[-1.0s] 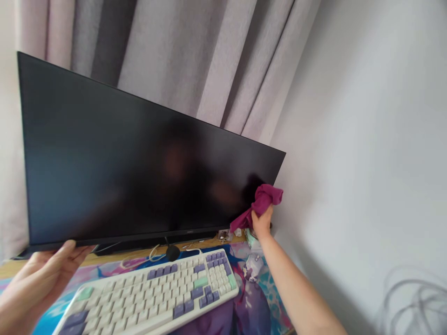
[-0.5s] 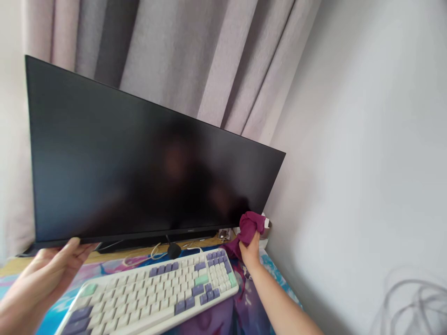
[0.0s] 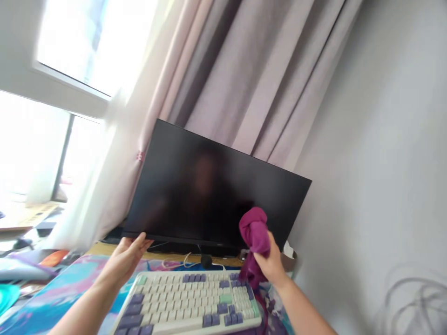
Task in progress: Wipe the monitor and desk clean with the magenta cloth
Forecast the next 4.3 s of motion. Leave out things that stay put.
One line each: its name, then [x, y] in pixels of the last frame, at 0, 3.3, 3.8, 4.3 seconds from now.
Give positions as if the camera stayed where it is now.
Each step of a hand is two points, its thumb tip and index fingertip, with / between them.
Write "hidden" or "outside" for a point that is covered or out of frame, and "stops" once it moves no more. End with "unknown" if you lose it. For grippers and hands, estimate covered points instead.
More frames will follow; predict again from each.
magenta cloth: [255, 236] hidden outside outside
left hand: [148, 231]/[141, 237] [145, 240]/[121, 243] outside outside

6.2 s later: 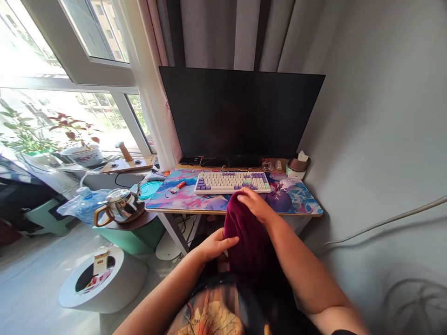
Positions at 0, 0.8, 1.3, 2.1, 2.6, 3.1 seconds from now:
magenta cloth: [246, 234] [229, 223] [237, 230] [276, 228] [287, 179] [271, 207]
left hand: [240, 239]/[242, 238] [214, 205]/[222, 203] [207, 209]/[210, 208] [228, 183]/[222, 178] [241, 155]/[235, 154] [240, 198]/[238, 196]
right hand: [236, 198]/[235, 197] [245, 230]/[238, 230] [274, 222]/[275, 228] [336, 200]/[336, 191] [358, 178]/[363, 177] [316, 214]/[311, 213]

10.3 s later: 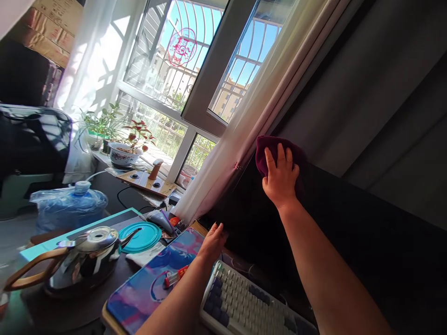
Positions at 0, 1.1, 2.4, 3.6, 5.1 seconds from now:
magenta cloth: [278, 158] [242, 209] [284, 220] [315, 246] [419, 234]
right hand: [269, 176]/[264, 149] [234, 225]/[224, 216] [283, 238]/[265, 228] [315, 263]/[296, 251] [398, 252]/[404, 227]

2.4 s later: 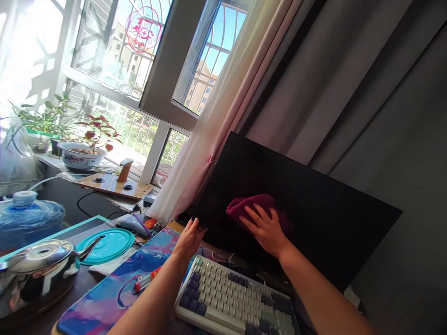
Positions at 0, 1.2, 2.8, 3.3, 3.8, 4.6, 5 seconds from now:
magenta cloth: [256, 209] [284, 229] [362, 207] [337, 248] [338, 242] [347, 269] [330, 277]
right hand: [255, 226]/[238, 218] [284, 243]/[268, 236] [348, 224]/[352, 202] [331, 269]/[323, 246] [332, 261]/[326, 239] [334, 279]/[347, 260] [321, 292]/[322, 273]

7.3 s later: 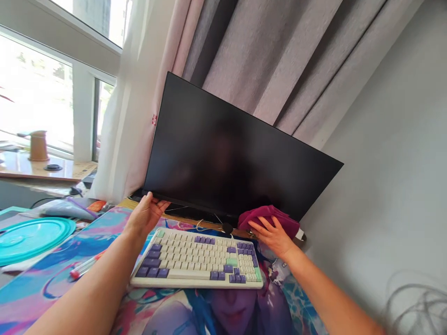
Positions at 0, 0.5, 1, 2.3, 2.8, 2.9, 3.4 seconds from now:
magenta cloth: [269, 221] [307, 235] [293, 168] [332, 151] [297, 248] [290, 265] [289, 286]
left hand: [152, 190]/[153, 195] [161, 190]/[151, 201] [162, 195]/[156, 195] [165, 195]/[152, 201] [170, 197]/[156, 202] [171, 202]/[160, 201] [221, 232]/[215, 229]
right hand: [264, 234]/[249, 232] [299, 247]/[281, 242] [287, 186]/[269, 170] [326, 164]/[322, 142] [292, 261]/[291, 239] [285, 280]/[283, 257] [283, 302]/[284, 276]

